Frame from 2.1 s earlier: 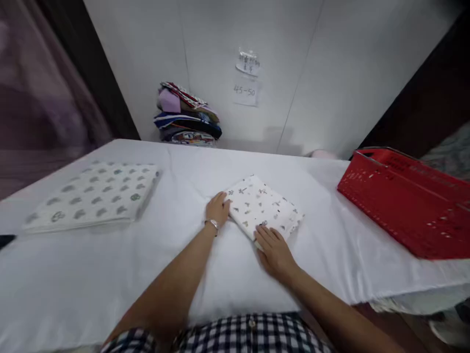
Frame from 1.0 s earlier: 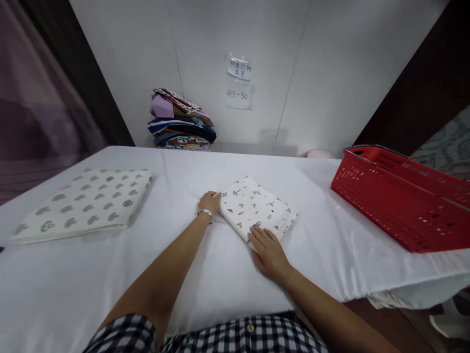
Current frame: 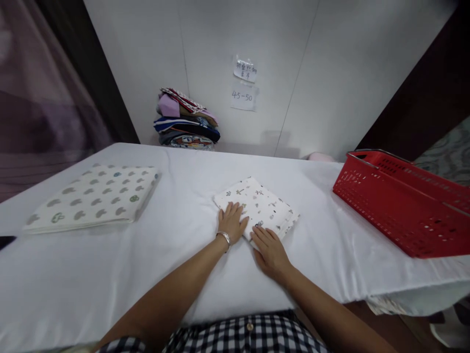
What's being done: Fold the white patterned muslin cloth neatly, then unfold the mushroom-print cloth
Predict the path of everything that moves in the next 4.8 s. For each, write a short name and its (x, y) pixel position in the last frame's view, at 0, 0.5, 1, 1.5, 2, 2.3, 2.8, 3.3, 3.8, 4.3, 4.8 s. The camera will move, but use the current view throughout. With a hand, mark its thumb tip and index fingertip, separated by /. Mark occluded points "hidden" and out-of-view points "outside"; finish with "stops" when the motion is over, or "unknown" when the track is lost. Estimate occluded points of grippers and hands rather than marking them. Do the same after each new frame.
right hand: (258, 250)/(249, 234) (260, 245)/(251, 240) (254, 235)/(250, 227) (256, 221)/(254, 211) (255, 216)/(255, 206) (256, 223)/(253, 213) (268, 211)/(270, 202) (279, 210)/(278, 203) (257, 216)/(255, 206) (250, 211)/(249, 201) (259, 207)/(258, 199)

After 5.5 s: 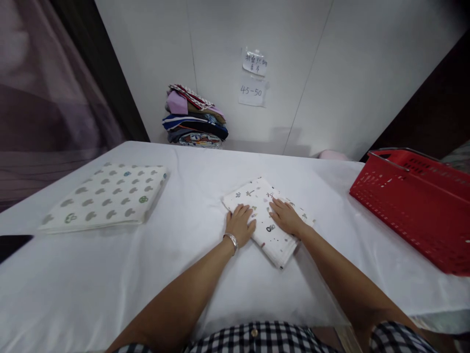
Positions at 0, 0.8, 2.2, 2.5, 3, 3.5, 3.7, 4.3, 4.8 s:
white patterned muslin cloth: (269, 217) (269, 216) (270, 216) (269, 216) (273, 217) (271, 223) (270, 223) (269, 225) (264, 225)
right hand: (271, 213)/(269, 204) (272, 214)/(269, 204) (279, 215)/(278, 206) (273, 222)/(273, 209) (268, 250)/(263, 232) (277, 244)/(270, 227) (276, 242)/(269, 225) (297, 221)/(300, 208) (287, 206)/(286, 194)

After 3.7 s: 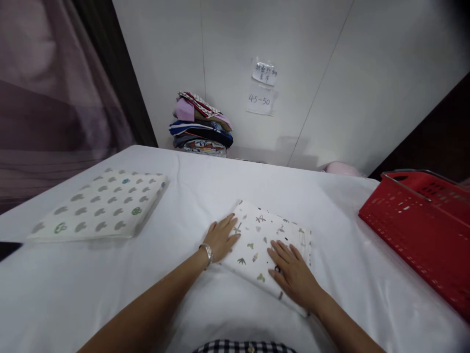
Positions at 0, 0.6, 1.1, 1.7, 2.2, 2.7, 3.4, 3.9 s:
left hand: (238, 234)/(239, 220) (232, 229)/(227, 221) (233, 219)/(223, 213) (234, 211)/(226, 204) (231, 207)/(229, 208) (249, 222)/(244, 209) stops
right hand: (273, 270)/(267, 249) (298, 245)/(302, 229) (288, 228)/(288, 214) (288, 227)/(291, 215) (290, 227)/(294, 214) (290, 220)/(294, 210) (288, 216)/(288, 214) (291, 211)/(290, 209)

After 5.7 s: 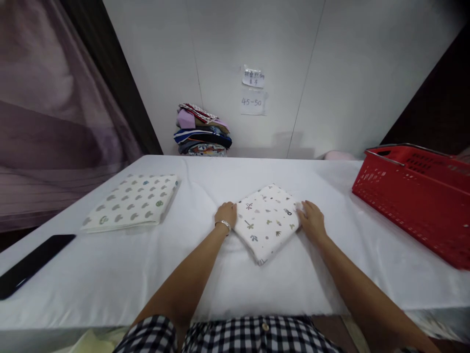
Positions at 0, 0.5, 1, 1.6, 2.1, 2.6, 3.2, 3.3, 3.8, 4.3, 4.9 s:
left hand: (235, 204)/(234, 208) (230, 220)/(230, 223) (239, 229)/(236, 230) (243, 216)/(239, 219) (247, 203)/(242, 208) (245, 195)/(243, 200) (246, 189)/(243, 194) (246, 189)/(243, 193) (246, 211)/(240, 210) (241, 231)/(234, 224) (234, 242)/(230, 252)
right hand: (298, 211)/(298, 204) (274, 246)/(268, 233) (287, 225)/(286, 215) (281, 242)/(280, 229) (283, 243)/(281, 231) (283, 244)/(280, 232) (284, 244)/(281, 232) (284, 244)/(281, 232) (285, 240)/(284, 228) (286, 250)/(285, 233) (295, 261)/(287, 246)

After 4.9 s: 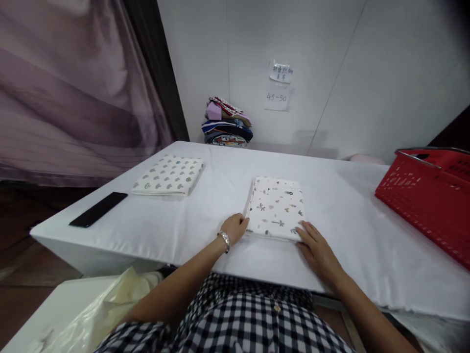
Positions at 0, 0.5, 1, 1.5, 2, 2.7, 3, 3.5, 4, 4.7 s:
left hand: (247, 218)/(243, 226) (246, 219)/(245, 225) (246, 221)/(245, 228) (245, 223)/(245, 230) (251, 209)/(245, 222) (253, 202)/(250, 209) (259, 194)/(252, 201) (261, 187)/(252, 193) (256, 185)/(252, 191) (258, 178)/(256, 179)
right hand: (302, 244)/(296, 230) (257, 231)/(255, 225) (251, 230)/(250, 229) (252, 228)/(250, 233) (249, 234)/(243, 229) (252, 236)/(243, 235) (252, 235)/(243, 235) (254, 233)/(245, 234) (280, 220)/(273, 215) (292, 188)/(292, 183)

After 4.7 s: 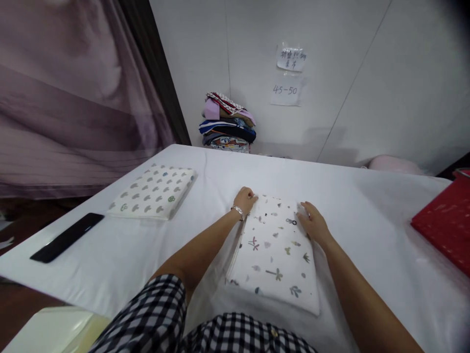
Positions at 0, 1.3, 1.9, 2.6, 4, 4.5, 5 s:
white patterned muslin cloth: (275, 247) (274, 245) (276, 243) (275, 243) (279, 237) stops
left hand: (256, 198)/(254, 198) (253, 194)/(252, 195) (253, 197)/(253, 190) (255, 215)/(253, 206) (251, 210)/(248, 215) (252, 203)/(248, 208) (248, 199)/(245, 204)

